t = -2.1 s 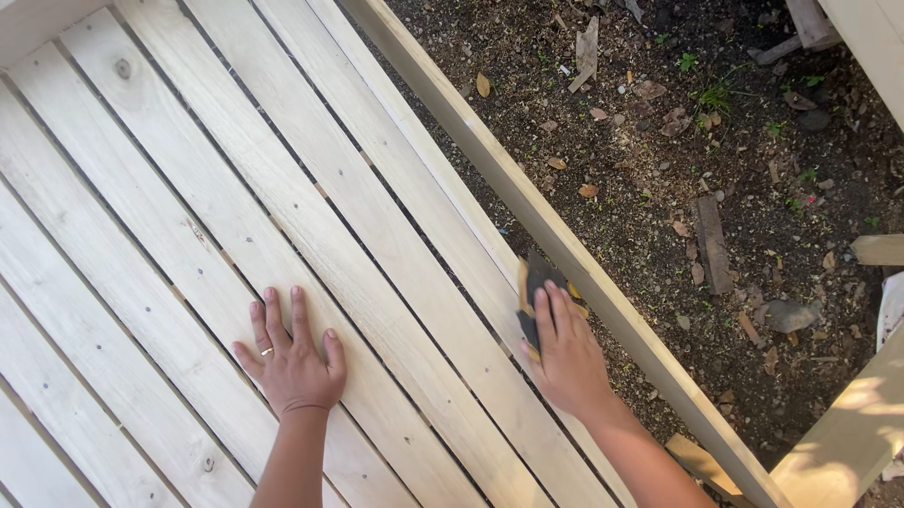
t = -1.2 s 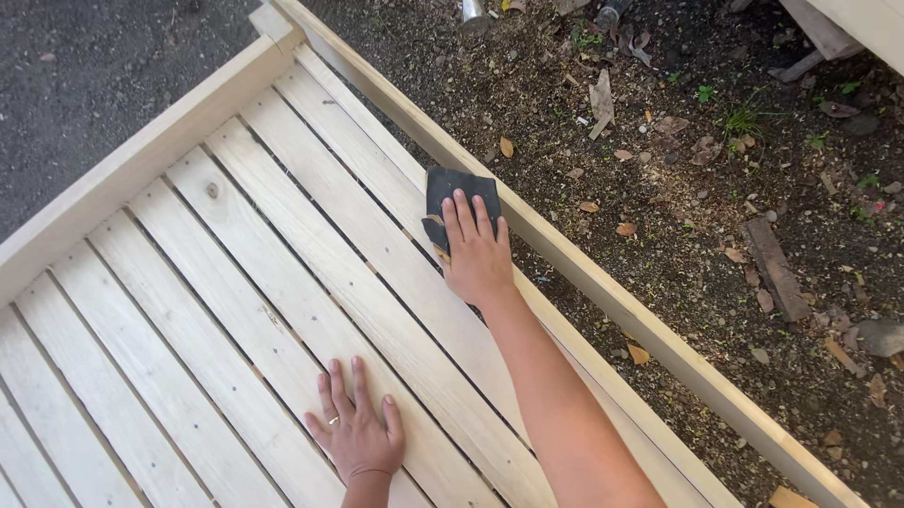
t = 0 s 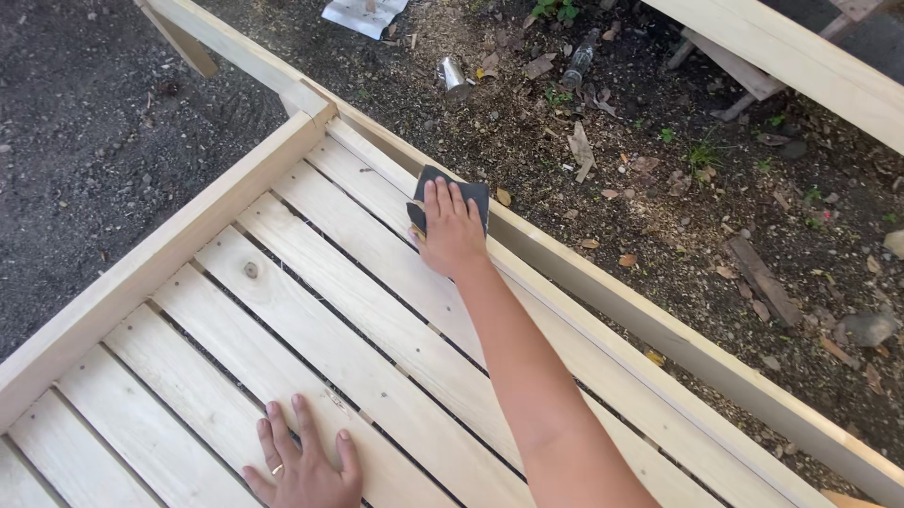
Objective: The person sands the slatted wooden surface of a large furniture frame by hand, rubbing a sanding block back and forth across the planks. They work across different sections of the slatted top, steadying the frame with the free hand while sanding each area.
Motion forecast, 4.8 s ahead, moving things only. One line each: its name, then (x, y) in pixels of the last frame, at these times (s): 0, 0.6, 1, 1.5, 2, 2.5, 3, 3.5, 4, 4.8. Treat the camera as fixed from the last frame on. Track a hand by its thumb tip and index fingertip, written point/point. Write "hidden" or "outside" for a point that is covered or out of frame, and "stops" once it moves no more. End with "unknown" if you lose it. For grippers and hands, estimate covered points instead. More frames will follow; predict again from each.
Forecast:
black sanding block: (451, 203) (572, 414) (400, 248) (521, 425) (414, 333) (379, 341) (491, 431) (318, 286) (593, 495) (541, 446)
left hand: (340, 429)/(291, 396) (341, 421)/(295, 387) (343, 424)/(297, 387) (350, 415)/(303, 379) stops
right hand: (416, 232)/(437, 180) (544, 462)/(539, 403) (376, 290)/(364, 250) (512, 493)/(486, 441) (410, 391)/(384, 350) (372, 401)/(349, 359) (506, 506)/(467, 463) (301, 339)/(281, 299) outside outside/(511, 470)

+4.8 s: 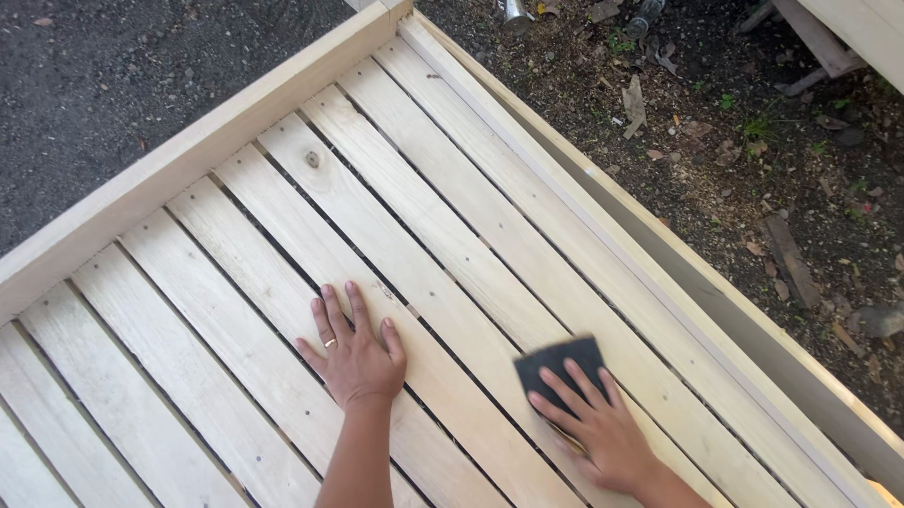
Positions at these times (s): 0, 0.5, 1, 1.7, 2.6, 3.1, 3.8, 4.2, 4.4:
black sanding block: (562, 378) (446, 161) (693, 404) (429, 290) (460, 320) (437, 349) (396, 337) (285, 263) (236, 193)
left hand: (383, 324)/(347, 286) (381, 333)/(342, 295) (383, 327)/(345, 288) (378, 325)/(341, 292) (379, 305)/(343, 273) (211, 381)/(137, 367) (218, 378)/(147, 360) (226, 381)/(153, 364) (227, 381)/(155, 363)
right hand: (555, 440)/(531, 395) (417, 199)/(409, 159) (655, 442)/(647, 389) (427, 354)/(401, 311) (426, 357)/(418, 310) (424, 402)/(410, 347) (382, 394)/(364, 338) (278, 319)/(257, 267) (213, 239)/(198, 186)

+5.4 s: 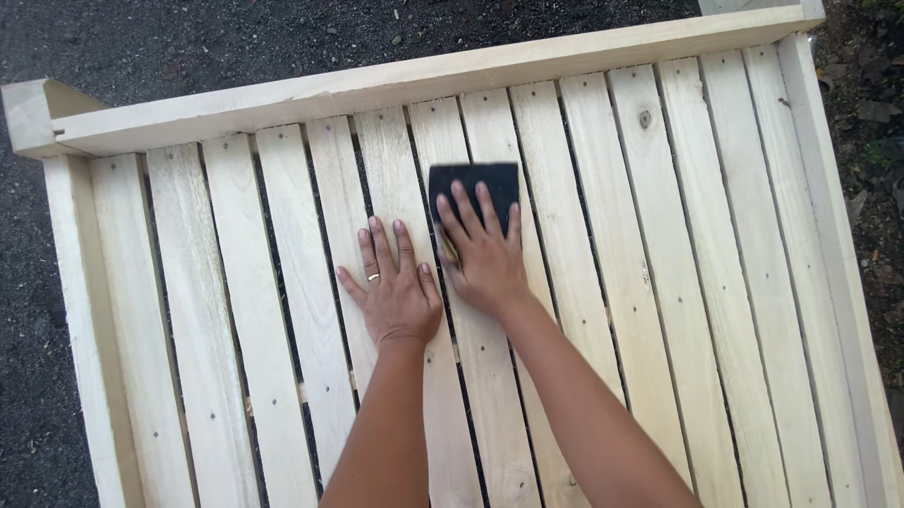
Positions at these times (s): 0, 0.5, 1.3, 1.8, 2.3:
black sanding block: (475, 203) (488, 251) (754, 96) (579, 89) (491, 320)
right hand: (443, 256)/(444, 201) (453, 294)/(447, 249) (696, 169)/(780, 120) (585, 158)/(625, 108) (464, 376)/(474, 331)

